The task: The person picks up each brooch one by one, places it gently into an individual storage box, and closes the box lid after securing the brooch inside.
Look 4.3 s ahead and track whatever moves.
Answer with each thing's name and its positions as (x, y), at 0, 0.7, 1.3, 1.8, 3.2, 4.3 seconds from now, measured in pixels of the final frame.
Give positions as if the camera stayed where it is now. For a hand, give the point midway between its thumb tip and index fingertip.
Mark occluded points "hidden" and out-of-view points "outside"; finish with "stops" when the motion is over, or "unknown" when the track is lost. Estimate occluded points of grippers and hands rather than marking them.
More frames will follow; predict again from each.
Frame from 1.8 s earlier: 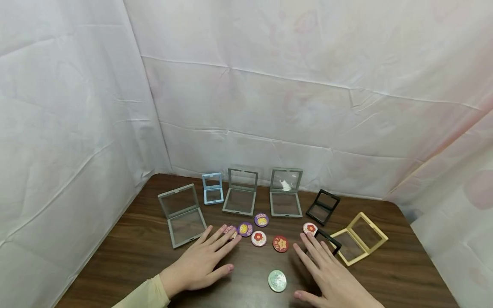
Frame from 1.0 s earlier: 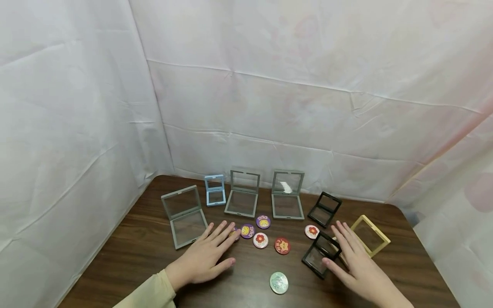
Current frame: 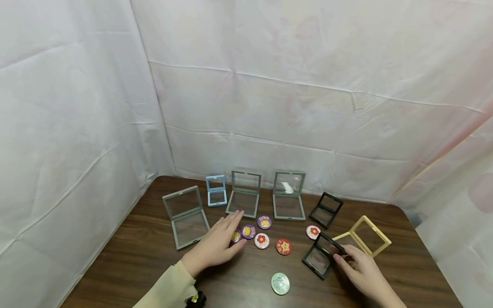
black hinged storage box: (322, 255) (305, 244) (299, 233) (302, 229) (298, 233) (296, 232)
left hand: (243, 228) (252, 224) (250, 225) (250, 227) (249, 234) (247, 237)
right hand: (333, 256) (314, 241) (307, 229) (311, 227) (307, 228) (307, 230)

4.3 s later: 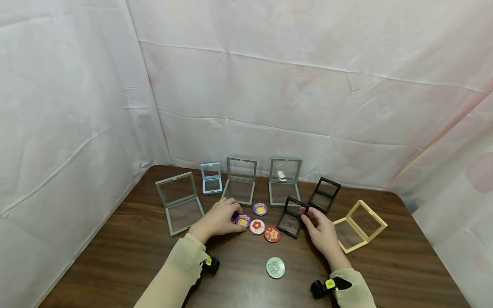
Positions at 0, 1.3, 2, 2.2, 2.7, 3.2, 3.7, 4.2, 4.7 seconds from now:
round purple and yellow brooch: (243, 221) (242, 221) (242, 220) (241, 220) (245, 216) (261, 219) (277, 218) (287, 219) (289, 221)
left hand: (242, 224) (242, 223) (242, 223) (242, 223) (245, 218) (261, 220) (278, 220) (288, 220) (291, 223)

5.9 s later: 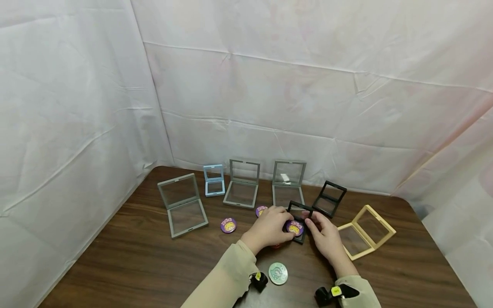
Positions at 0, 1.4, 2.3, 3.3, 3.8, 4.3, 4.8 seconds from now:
right hand: (304, 218) (303, 221) (299, 227) stops

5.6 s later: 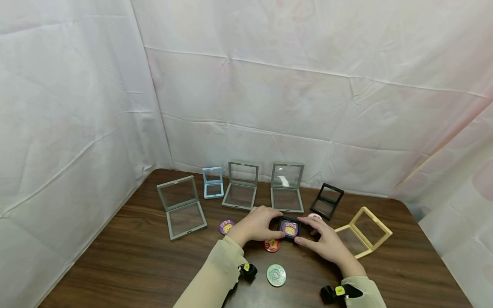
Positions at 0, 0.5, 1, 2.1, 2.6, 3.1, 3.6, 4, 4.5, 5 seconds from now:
black hinged storage box: (290, 228) (290, 229) (290, 229) (290, 230) (290, 230) (291, 230) (294, 235) (297, 238) (301, 241) (302, 242)
round purple and yellow brooch: (290, 228) (290, 229) (290, 229) (290, 230) (290, 230) (291, 230) (294, 235) (297, 238) (301, 241) (302, 242)
left hand: (284, 226) (284, 227) (284, 226) (284, 229) (284, 229) (284, 230) (287, 233) (290, 239) (293, 242) (290, 237)
right hand: (296, 231) (295, 231) (296, 231) (296, 232) (295, 233) (296, 233) (299, 237) (301, 237) (303, 240) (304, 240)

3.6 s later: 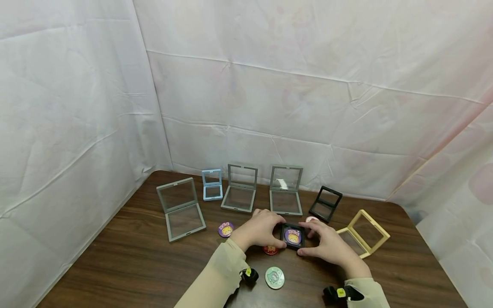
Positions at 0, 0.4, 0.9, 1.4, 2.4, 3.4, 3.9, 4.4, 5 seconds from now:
black hinged storage box: (293, 237) (295, 240) (299, 243) stops
round purple and yellow brooch: (293, 237) (295, 240) (299, 243) stops
left hand: (286, 236) (288, 241) (291, 245) (288, 239) (273, 219) (269, 218) (263, 214) stops
right hand: (298, 239) (299, 239) (302, 242) (302, 242) (306, 236) (303, 210) (300, 189) (300, 181) (299, 180)

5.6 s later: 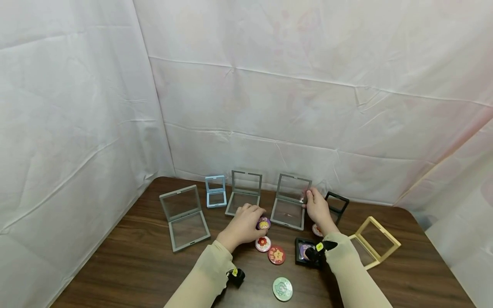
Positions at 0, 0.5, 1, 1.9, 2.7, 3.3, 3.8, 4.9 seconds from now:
round purple and yellow brooch: (263, 223) (263, 223) (264, 225) (266, 217) (269, 218) (283, 219) (286, 219) (290, 224)
left hand: (265, 223) (264, 225) (264, 229) (267, 220) (270, 220) (283, 221) (287, 221) (289, 226)

